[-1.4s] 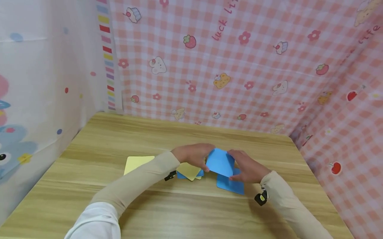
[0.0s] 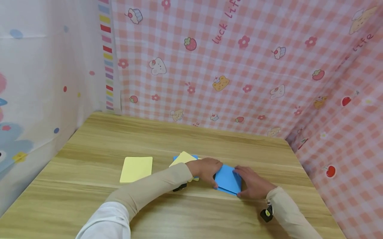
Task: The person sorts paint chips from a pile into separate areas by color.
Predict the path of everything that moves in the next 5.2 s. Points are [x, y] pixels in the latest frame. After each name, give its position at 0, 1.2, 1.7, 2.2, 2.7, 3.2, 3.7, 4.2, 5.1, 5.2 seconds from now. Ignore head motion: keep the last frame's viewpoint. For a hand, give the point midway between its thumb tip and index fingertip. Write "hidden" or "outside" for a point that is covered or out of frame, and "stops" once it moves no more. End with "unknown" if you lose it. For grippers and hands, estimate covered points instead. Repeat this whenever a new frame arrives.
blue paint chip: [228, 179] [227, 185] [229, 189] stops
yellow paint chip: [184, 159] [184, 159] [184, 159] [184, 159] [184, 159] [189, 172] [187, 172] [187, 170] [191, 167] [192, 166]
left hand: [219, 174] [218, 170] [205, 163] [193, 160] [187, 158] [181, 162] [180, 165] [182, 164] [179, 160] [179, 159]
right hand: [232, 179] [231, 176] [224, 171] [216, 168] [209, 166] [199, 168] [193, 168] [189, 168] [191, 162] [191, 161]

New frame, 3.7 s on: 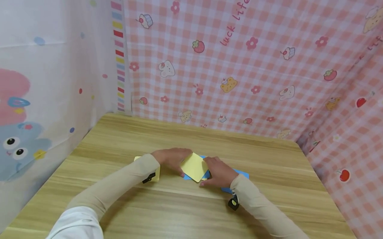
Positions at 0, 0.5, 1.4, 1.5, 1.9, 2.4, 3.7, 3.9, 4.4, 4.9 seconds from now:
yellow paint chip: [195, 167] [195, 166] [197, 162] [198, 161] [196, 160] [193, 161] [170, 164] [165, 165] [154, 169] [153, 168]
left hand: [188, 165] [190, 164] [187, 160] [186, 159] [181, 155] [174, 155] [154, 160] [150, 162] [143, 166] [142, 167]
right hand: [200, 169] [197, 168] [199, 162] [199, 162] [195, 159] [188, 159] [168, 162] [164, 163] [155, 168] [154, 168]

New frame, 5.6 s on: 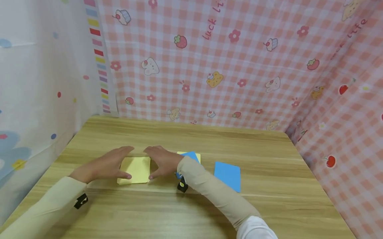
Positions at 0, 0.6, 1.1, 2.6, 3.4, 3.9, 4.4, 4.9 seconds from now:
blue paint chip: [191, 157] [191, 157] [191, 157] [187, 164] [186, 161] [193, 161] [205, 162] [217, 164]
left hand: [136, 160] [151, 156] [158, 153] [180, 164] [179, 159] [185, 157] [196, 159] [207, 161]
right hand: [148, 161] [162, 156] [181, 156] [195, 160] [194, 158] [200, 157] [211, 159] [222, 162]

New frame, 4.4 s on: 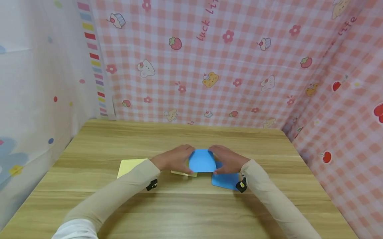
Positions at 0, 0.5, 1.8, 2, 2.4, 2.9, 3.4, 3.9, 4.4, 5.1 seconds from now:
blue paint chip: [202, 161] [213, 163] [226, 171] [226, 172] [227, 174] [226, 176] [213, 177] stops
left hand: [194, 159] [205, 161] [219, 170] [219, 171] [220, 173] [220, 172] [216, 163] [205, 154] [192, 152] [180, 156]
right hand: [209, 158] [220, 161] [233, 173] [233, 174] [234, 175] [234, 173] [230, 167] [217, 162] [206, 159] [193, 161]

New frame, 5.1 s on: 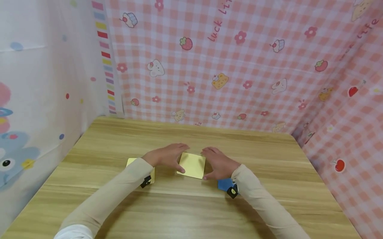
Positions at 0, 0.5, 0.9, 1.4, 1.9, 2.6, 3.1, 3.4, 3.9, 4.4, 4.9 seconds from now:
yellow paint chip: [191, 165] [190, 166] [190, 165] [190, 164] [190, 165] [179, 163] [166, 162] [158, 162] [151, 165] [145, 172] [144, 173]
left hand: [187, 157] [184, 162] [184, 162] [183, 159] [183, 160] [170, 157] [156, 155] [149, 157] [138, 162] [134, 170] [135, 171]
right hand: [200, 162] [198, 166] [197, 166] [197, 162] [197, 162] [186, 160] [173, 157] [165, 158] [155, 162] [149, 168] [150, 169]

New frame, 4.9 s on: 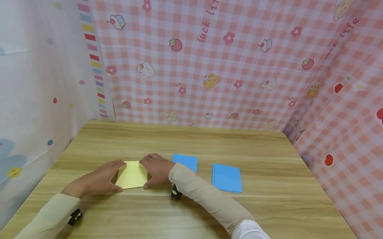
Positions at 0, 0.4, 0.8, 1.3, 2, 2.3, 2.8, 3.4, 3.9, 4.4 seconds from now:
left hand: [128, 174] [132, 169] [140, 163] [156, 159] [175, 157] [180, 159] [179, 164] [179, 166] [176, 163] [179, 158]
right hand: [143, 171] [147, 165] [156, 159] [169, 158] [193, 157] [197, 159] [193, 165] [192, 166] [193, 163] [196, 160]

